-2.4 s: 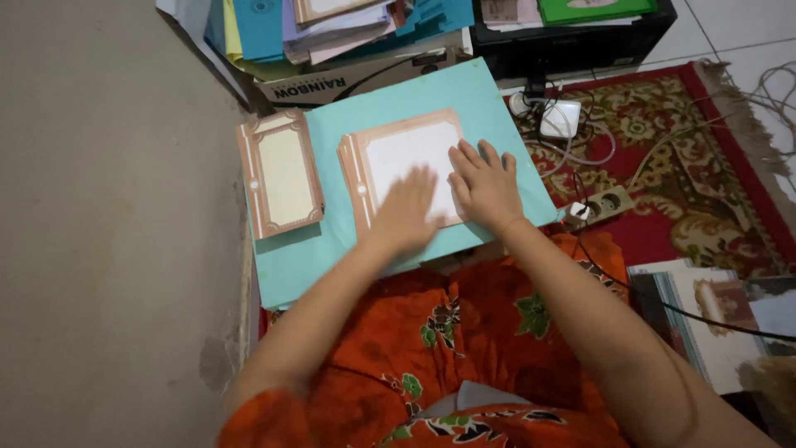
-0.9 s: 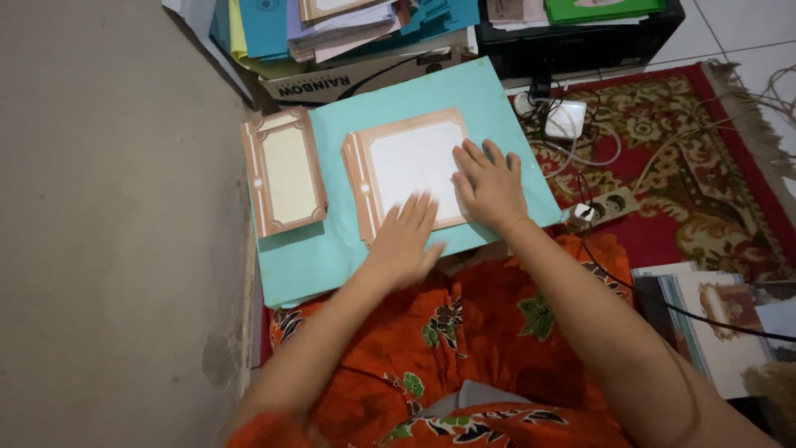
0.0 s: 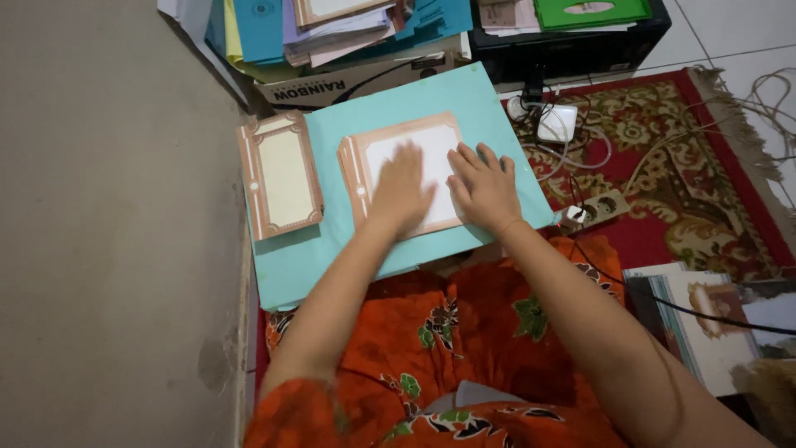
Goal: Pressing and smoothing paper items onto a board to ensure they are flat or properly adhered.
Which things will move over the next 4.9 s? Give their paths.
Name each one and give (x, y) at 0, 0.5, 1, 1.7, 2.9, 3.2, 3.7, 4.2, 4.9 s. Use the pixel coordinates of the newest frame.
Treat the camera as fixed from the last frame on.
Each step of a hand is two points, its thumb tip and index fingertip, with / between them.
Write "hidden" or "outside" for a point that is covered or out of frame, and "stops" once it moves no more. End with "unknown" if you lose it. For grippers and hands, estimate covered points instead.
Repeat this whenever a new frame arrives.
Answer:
brown-bordered folding card: (284, 179) (284, 179) (284, 179) (292, 214) (409, 177) (418, 178) (423, 172) stops
left hand: (436, 187)/(416, 150) (436, 160)/(414, 130) (406, 258)/(385, 220) (286, 231)/(241, 232) (387, 197)/(368, 165) (402, 199)/(382, 173) stops
right hand: (450, 176)/(450, 153) (451, 179)/(450, 156) (451, 179)/(451, 155) (450, 175)/(449, 156) (460, 198)/(458, 164) (410, 169)/(407, 145) (416, 196)/(414, 170) (419, 209)/(414, 178) (468, 232)/(471, 198)

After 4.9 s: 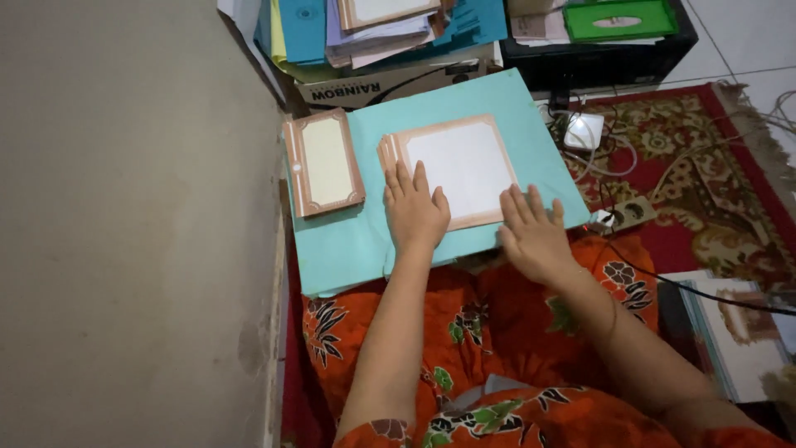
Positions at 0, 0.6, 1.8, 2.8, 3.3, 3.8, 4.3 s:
right hand: (502, 228)/(504, 197) (461, 212)/(453, 181) (466, 223)/(461, 192) (458, 208)/(457, 179) (458, 206)/(456, 178) (450, 184)/(452, 157) (476, 214)/(480, 183)

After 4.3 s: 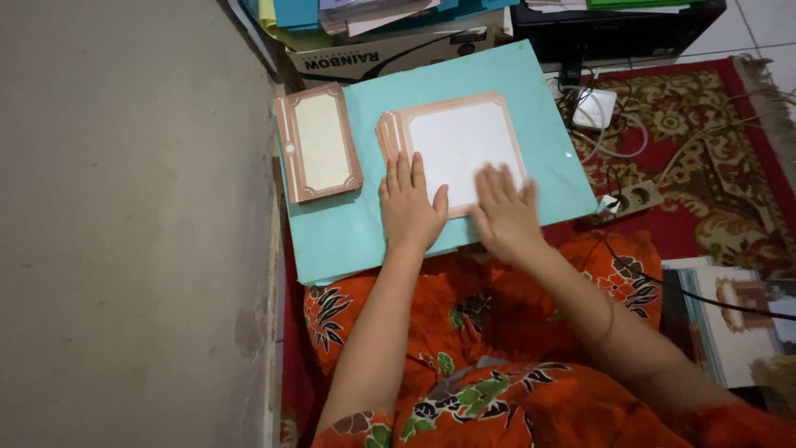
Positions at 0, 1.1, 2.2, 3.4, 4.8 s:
left hand: (445, 186)/(416, 157) (449, 186)/(418, 156) (488, 195)/(481, 158) (476, 169)/(464, 131) (478, 211)/(479, 169)
right hand: (474, 206)/(479, 174) (462, 205)/(459, 173) (492, 191)/(499, 155) (491, 186)/(496, 153) (495, 185)/(499, 152)

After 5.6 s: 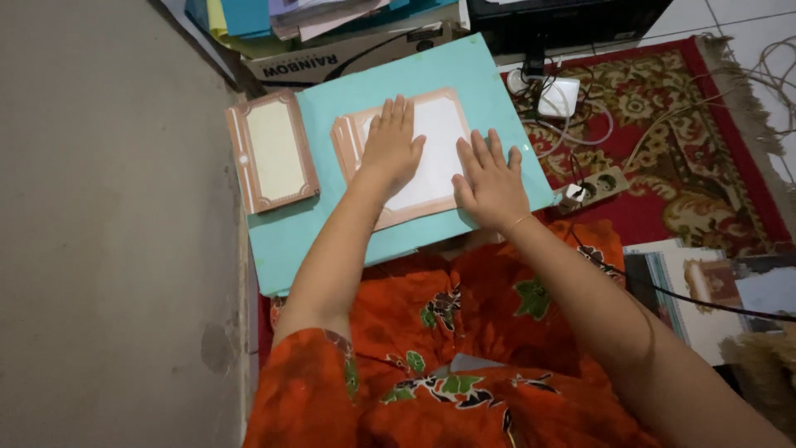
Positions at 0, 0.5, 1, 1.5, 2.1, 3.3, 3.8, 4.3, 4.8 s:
left hand: (423, 138)/(408, 104) (389, 244)/(368, 208) (426, 150)/(406, 117) (423, 141)/(407, 110) (427, 140)/(409, 108) (444, 203)/(436, 162) (448, 203)/(444, 163) (441, 228)/(431, 188) (439, 165)/(427, 129)

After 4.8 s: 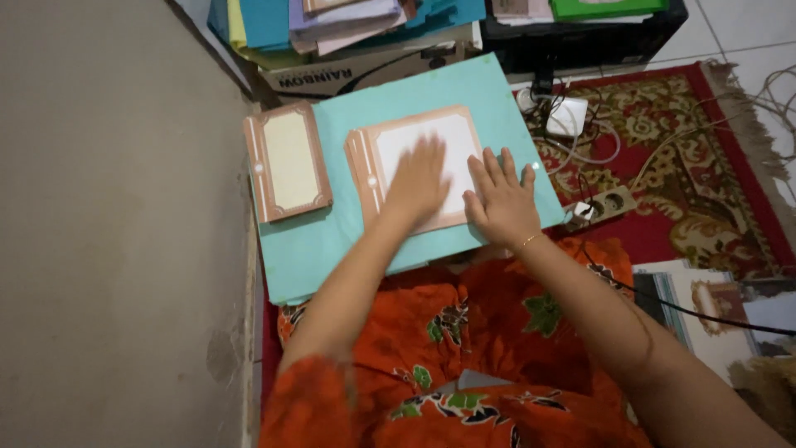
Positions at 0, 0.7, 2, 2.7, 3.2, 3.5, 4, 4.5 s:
turquoise lap table: (403, 177) (403, 177) (403, 177) (404, 170) (417, 180) (407, 189) (409, 169) (390, 148)
brown-bordered folding card: (422, 169) (422, 169) (422, 169) (434, 163) (437, 180) (435, 187) (429, 169) (412, 136)
brown-bordered folding card: (287, 161) (287, 161) (287, 161) (295, 153) (303, 183) (296, 182) (315, 168) (291, 142)
left hand: (451, 180)/(440, 144) (436, 154)/(422, 121) (307, 231)/(286, 219) (274, 232)/(272, 241) (270, 231)/(280, 244) (268, 222)/(278, 233) (305, 231)/(305, 236) (272, 204)/(284, 219)
right hand: (468, 192)/(472, 160) (466, 194)/(469, 161) (498, 169)/(513, 139) (544, 152)/(548, 167) (560, 156)/(558, 132) unknown

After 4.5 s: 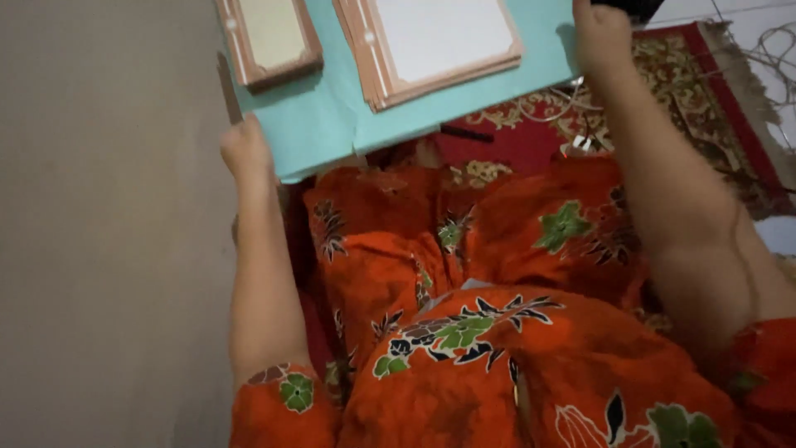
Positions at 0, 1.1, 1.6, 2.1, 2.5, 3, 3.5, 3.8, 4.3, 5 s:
turquoise lap table: (404, 52) (416, 90) (423, 99) stops
brown-bordered folding card: (439, 31) (452, 72) (452, 72) (452, 72) (452, 72) hidden hidden hidden hidden hidden
brown-bordered folding card: (270, 27) (287, 60) (300, 72) (439, 112) (448, 92) (457, 91) stops
left hand: (249, 116)/(265, 137) (287, 139)/(243, 123) (316, 131)/(327, 117) (440, 181)/(383, 135) (424, 144)/(414, 124) (412, 137)/(398, 114) (415, 131)/(403, 87) (429, 125)/(401, 89) (429, 125)/(400, 88) (426, 119)/(397, 84)
right hand: outside/(582, 27) (580, 77)/(596, 79) (474, 155)/(463, 143) (482, 152)/(493, 111) (434, 176)/(487, 92) (489, 138)/(527, 79) (499, 142)/(498, 112) (441, 114)/(448, 74) (428, 139)/(446, 96) (428, 74)/(437, 41)

